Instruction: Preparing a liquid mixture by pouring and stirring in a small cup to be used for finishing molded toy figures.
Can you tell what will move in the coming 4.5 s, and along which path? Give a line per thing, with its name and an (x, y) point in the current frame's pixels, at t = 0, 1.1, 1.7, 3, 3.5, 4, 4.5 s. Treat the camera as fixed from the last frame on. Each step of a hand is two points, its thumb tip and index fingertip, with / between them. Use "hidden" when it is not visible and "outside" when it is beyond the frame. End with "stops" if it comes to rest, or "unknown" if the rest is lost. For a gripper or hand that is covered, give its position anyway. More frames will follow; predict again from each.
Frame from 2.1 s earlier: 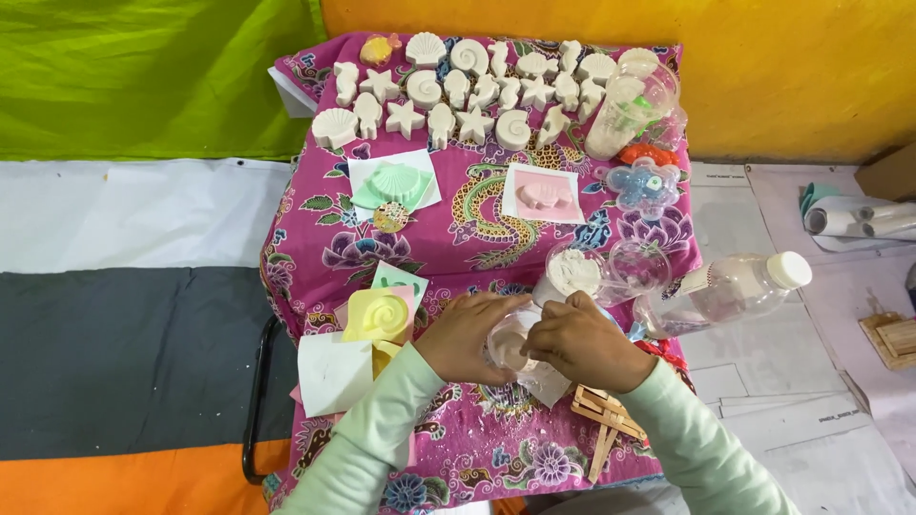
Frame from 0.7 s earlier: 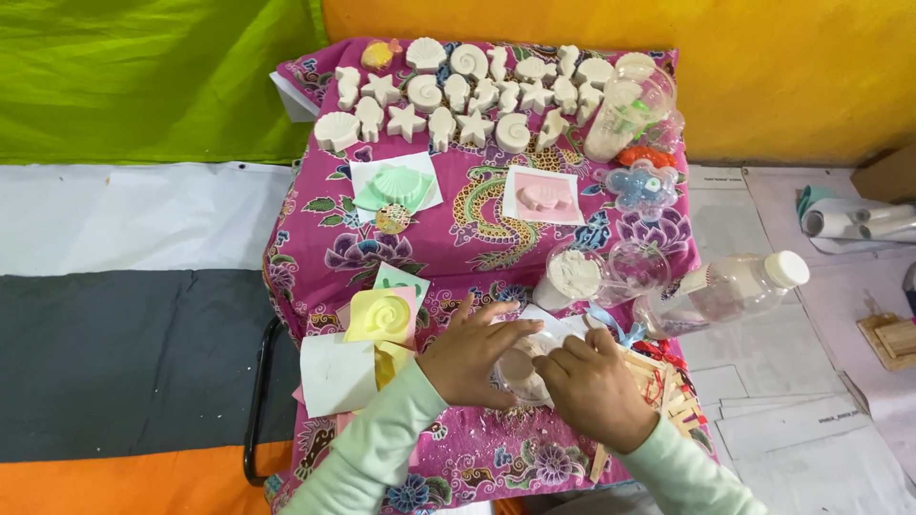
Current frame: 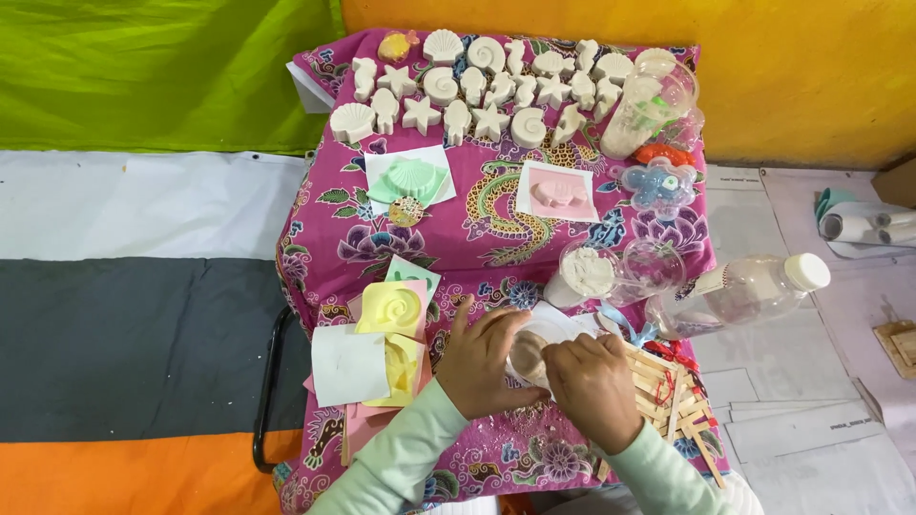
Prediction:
small clear plastic cup of beige mixture: (531, 355) (527, 351) (526, 350) (514, 333) stops
small clear plastic stirring spoon: (537, 359) (530, 349) (524, 347) (521, 323) (516, 335) (534, 312) (534, 312)
left hand: (545, 394)/(526, 314) (548, 397)/(522, 313) (544, 392)/(523, 311) (546, 369)/(504, 293) (544, 369)/(504, 293) (384, 303)/(362, 282) (360, 296)/(353, 290)
right hand: (548, 353)/(550, 359) (542, 345)/(540, 353) (536, 350)/(534, 355) (530, 324)/(536, 335) (523, 332)/(527, 335) (545, 340)/(573, 293) (569, 410)/(578, 394)

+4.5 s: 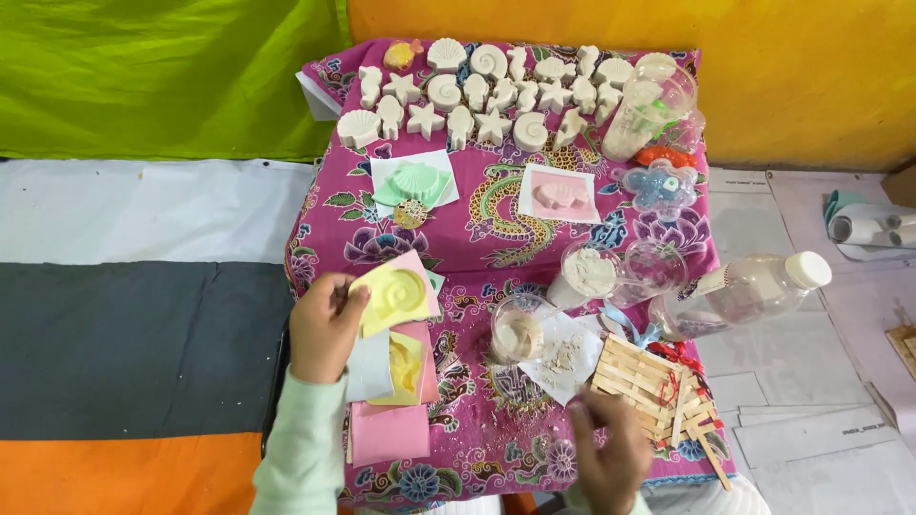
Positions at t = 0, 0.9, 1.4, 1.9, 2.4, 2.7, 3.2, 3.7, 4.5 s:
small clear plastic cup of beige mixture: (520, 330) (520, 330) (520, 330) (520, 330) (520, 330) (526, 327) (449, 319) (464, 397) (497, 386)
yellow spiral shell mold with pink backing: (396, 293) (476, 463) (512, 458) (508, 465) (503, 436) (515, 425) (508, 362) (488, 343) (488, 343)
small clear plastic stirring spoon: (537, 312) (537, 312) hidden hidden hidden (542, 313) (468, 296) (476, 324) (491, 373)
left hand: (365, 297)/(359, 291) (451, 443)/(457, 433) (486, 447)/(478, 435) (487, 442)/(477, 448) (539, 378)/(492, 291) (543, 356)/(499, 283) (483, 349)/(406, 277) (504, 406)/(441, 343) (520, 391)/(482, 352)
right hand: (570, 409)/(579, 394) (461, 490)/(464, 470) (541, 507)/(529, 469) (523, 460)/(529, 448) (518, 442)/(531, 417) (535, 431)/(541, 407) (526, 371)/(529, 359) (555, 388)/(555, 357) (504, 397)/(499, 384)

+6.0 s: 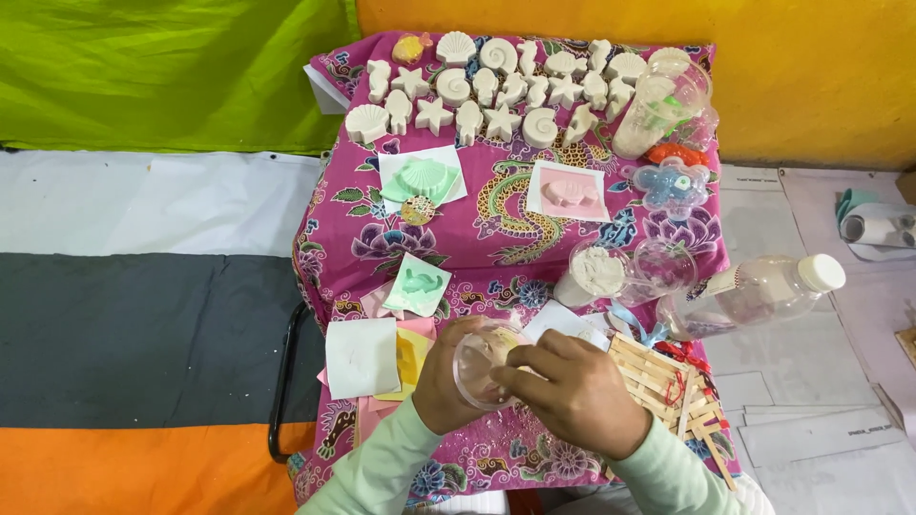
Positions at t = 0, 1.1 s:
right hand: (512, 387)/(500, 375) (535, 385)/(537, 380)

